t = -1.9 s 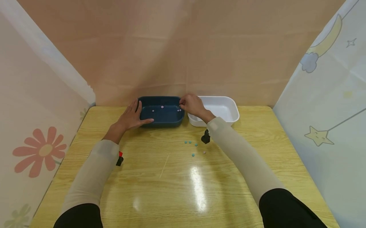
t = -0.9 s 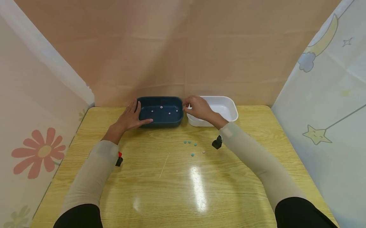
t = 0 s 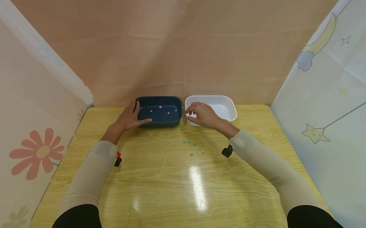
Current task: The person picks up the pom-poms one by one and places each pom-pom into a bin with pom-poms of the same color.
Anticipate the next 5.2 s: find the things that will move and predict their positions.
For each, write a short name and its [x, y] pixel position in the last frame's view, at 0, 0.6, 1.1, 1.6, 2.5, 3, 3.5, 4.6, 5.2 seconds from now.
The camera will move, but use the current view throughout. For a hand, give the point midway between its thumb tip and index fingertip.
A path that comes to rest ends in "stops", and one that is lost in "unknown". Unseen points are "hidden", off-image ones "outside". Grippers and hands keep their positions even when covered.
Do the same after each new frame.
pink pom-pom: [203, 151] [203, 151] [203, 151] [203, 151] [203, 151] [203, 151] [202, 151] [200, 144] [196, 135]
right hand: [189, 116] [195, 124] [201, 133] [205, 140] [206, 151] [206, 153] [206, 153] [203, 146] [199, 137]

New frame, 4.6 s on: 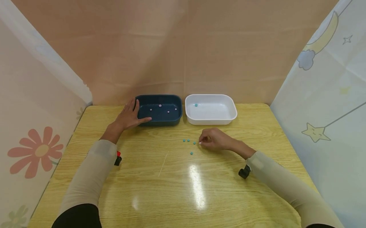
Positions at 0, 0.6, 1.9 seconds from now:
pink pom-pom: [200, 143] [196, 134] [184, 112]
right hand: [203, 145] [199, 136] [187, 113]

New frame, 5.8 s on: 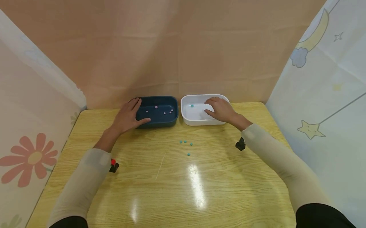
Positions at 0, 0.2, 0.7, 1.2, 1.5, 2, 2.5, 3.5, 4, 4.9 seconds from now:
light blue pom-pom: [181, 142] [181, 142] [181, 142] [181, 142] [181, 142] [181, 142] [181, 142] [181, 142] [181, 142] [185, 132]
left hand: [146, 111] [150, 113] [163, 121] [172, 131] [178, 137] [180, 140] [182, 142] [184, 144] [184, 143] [187, 134]
right hand: [208, 107] [212, 107] [219, 106] [222, 105] [223, 106] unknown

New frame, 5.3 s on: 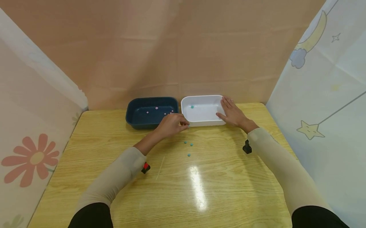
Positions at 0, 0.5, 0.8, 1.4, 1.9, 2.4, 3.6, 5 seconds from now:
light blue pom-pom: [188, 125] [190, 118] [190, 114] [188, 108] [188, 106] [204, 108] stops
left hand: [191, 127] [193, 119] [193, 115] [192, 108] [190, 106] [190, 104] [187, 114] [190, 134]

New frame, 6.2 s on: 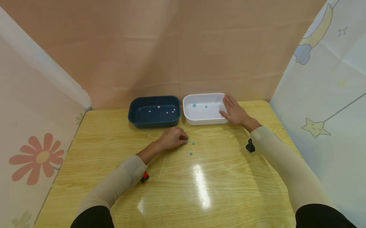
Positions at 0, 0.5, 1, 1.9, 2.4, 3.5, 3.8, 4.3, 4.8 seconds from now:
light blue pom-pom: [187, 141] [188, 141] [187, 141] [190, 137] [191, 130] [190, 115] [190, 112] [190, 107] [203, 114]
left hand: [190, 142] [191, 142] [191, 142] [193, 137] [195, 132] [194, 116] [194, 112] [193, 107] [194, 104]

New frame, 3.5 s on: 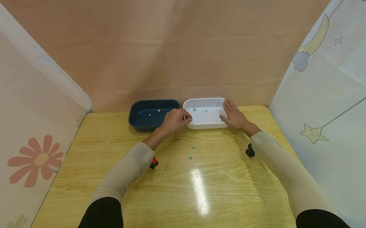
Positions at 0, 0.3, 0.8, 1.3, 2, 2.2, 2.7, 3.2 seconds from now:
light blue pom-pom: [192, 118] [191, 115] [192, 111] [205, 118] stops
left hand: [194, 120] [194, 116] [194, 111] [194, 108] [195, 111] [195, 113] [198, 119] [199, 126]

